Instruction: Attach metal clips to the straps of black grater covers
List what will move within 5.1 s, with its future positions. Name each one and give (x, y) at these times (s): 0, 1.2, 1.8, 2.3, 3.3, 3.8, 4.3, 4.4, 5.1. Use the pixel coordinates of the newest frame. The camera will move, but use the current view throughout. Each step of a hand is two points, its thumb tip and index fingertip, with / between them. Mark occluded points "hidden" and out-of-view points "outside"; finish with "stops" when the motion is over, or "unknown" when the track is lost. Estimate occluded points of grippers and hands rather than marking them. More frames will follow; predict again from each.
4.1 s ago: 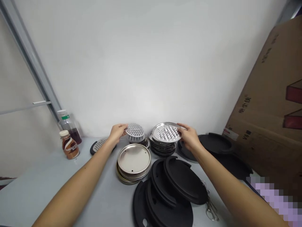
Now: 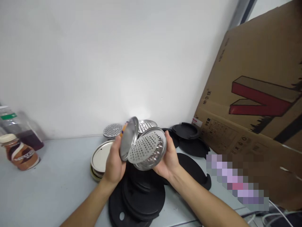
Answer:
perforated steel grater lid: (150, 149) (150, 144) (145, 150) (150, 119) (146, 126) stops
small perforated steel disc: (143, 149) (147, 143) (143, 148) (112, 127) (113, 131) stops
plain round steel plate: (129, 139) (110, 156) (97, 156) (97, 156) (100, 158) (103, 159) (107, 159) stops
round black grater cover: (191, 173) (191, 173) (191, 173) (191, 173) (191, 173) (191, 173) (191, 173) (191, 173) (186, 136)
left hand: (111, 130)/(123, 123) (104, 141)/(104, 136) (136, 151)/(136, 140) (106, 120)/(105, 120) (91, 149)/(101, 144) (95, 151)/(101, 144) (76, 151)/(77, 146) (83, 155)/(84, 151) (126, 144)/(127, 133)
right hand: (164, 131)/(148, 133) (159, 133)/(150, 129) (153, 138)/(149, 134) (157, 114)/(155, 110) (117, 142)/(121, 143) (113, 144)/(114, 146) (197, 147)/(194, 142) (207, 168)/(203, 157) (201, 137)/(195, 125)

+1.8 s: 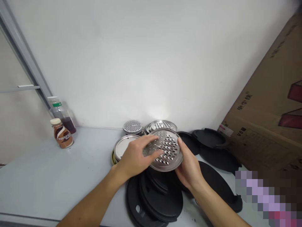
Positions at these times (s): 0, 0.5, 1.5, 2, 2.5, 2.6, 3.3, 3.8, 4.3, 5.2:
perforated steel grater lid: (164, 150) (169, 120) (165, 126) stops
small perforated steel disc: (163, 148) (131, 122) (133, 126) stops
plain round steel plate: (124, 146) (124, 146) (123, 150) (125, 151) (129, 152) stops
round black grater cover: (218, 187) (218, 187) (218, 187) (218, 187) (218, 187) (218, 187) (223, 143) (129, 150) outside outside
small metal clip: hidden hidden hidden hidden hidden hidden (202, 157) (160, 171) (146, 207) (149, 205)
left hand: (159, 149)/(158, 138) (127, 115)/(125, 115) (113, 140)/(121, 137) (117, 142)/(121, 137) (104, 140)/(104, 135) (110, 144)/(110, 141) (154, 141)/(154, 130) (123, 142)/(123, 126) (129, 216)/(137, 192) (131, 214)/(143, 197)
right hand: (176, 139)/(171, 134) (178, 115)/(177, 110) (137, 138)/(139, 139) (132, 139)/(133, 141) (229, 158)/(223, 152) (242, 185)/(234, 171) (245, 148)/(234, 133) (154, 155)/(155, 129) (156, 215)/(137, 196) (161, 220)/(154, 200)

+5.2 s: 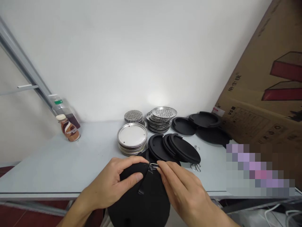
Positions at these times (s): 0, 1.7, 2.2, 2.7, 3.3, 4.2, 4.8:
round black grater cover: (140, 199) (168, 177) (191, 119) (185, 122) (186, 123) (188, 121) (188, 121)
round black grater cover: (185, 149) (185, 149) (185, 149) (185, 149) (185, 149) (186, 160) (137, 199)
right hand: (164, 175)/(157, 162) (204, 156)/(185, 145) (203, 119)/(202, 115) (194, 119)/(194, 120) (194, 131)/(196, 125) (181, 142)/(172, 126) (161, 179)/(155, 191)

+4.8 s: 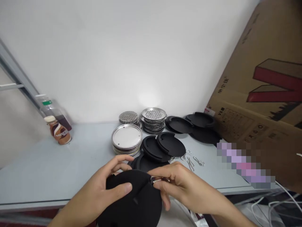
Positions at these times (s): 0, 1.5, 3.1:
round black grater cover: (131, 203) (131, 210) (139, 204)
small metal clip: (156, 180) (153, 176) (151, 176)
left hand: (132, 181)/(133, 159) (136, 176)/(145, 174) (134, 178)/(143, 167)
right hand: (156, 181)/(149, 194) (161, 182)/(150, 166) (156, 180)/(154, 184)

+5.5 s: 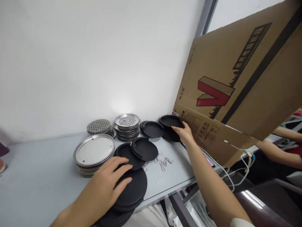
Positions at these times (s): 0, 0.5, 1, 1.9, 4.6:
round black grater cover: (144, 149) (145, 147) (151, 130) outside (133, 177)
small metal clip: hidden hidden (163, 131) (115, 185) hidden
left hand: (127, 176)/(134, 167) (148, 160)/(149, 158) (147, 129)/(147, 132) (96, 190)/(104, 179) (124, 202)/(144, 200)
right hand: (171, 125)/(179, 120) (172, 125)/(173, 124) (168, 129)/(162, 126) (123, 187)/(113, 186) (148, 161)/(145, 170)

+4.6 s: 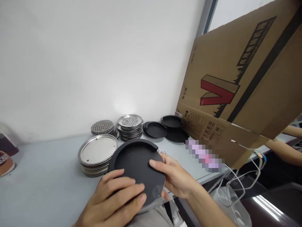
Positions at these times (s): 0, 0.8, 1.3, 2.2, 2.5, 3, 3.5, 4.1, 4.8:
round black grater cover: (137, 175) (154, 123) stops
round black grater cover: hidden (135, 156) (134, 154) outside outside outside outside outside outside
small metal clip: hidden hidden hidden (122, 181) (126, 179) (122, 180) (122, 182) (127, 182) (130, 179)
left hand: (129, 200)/(149, 197) (127, 165)/(139, 160) (130, 158)/(126, 155) (115, 187)/(123, 171) (115, 188)/(123, 171) (114, 191)/(122, 173) (115, 195)/(122, 175) (116, 193)/(124, 176) (120, 187)/(126, 174)
right hand: (152, 158)/(149, 168) (161, 128)/(165, 125) (149, 152)/(146, 134) (126, 179)/(119, 179) (130, 181)/(119, 177) (133, 185)/(122, 175) (138, 190)/(124, 175) (132, 179)/(126, 184) (132, 172)/(130, 170)

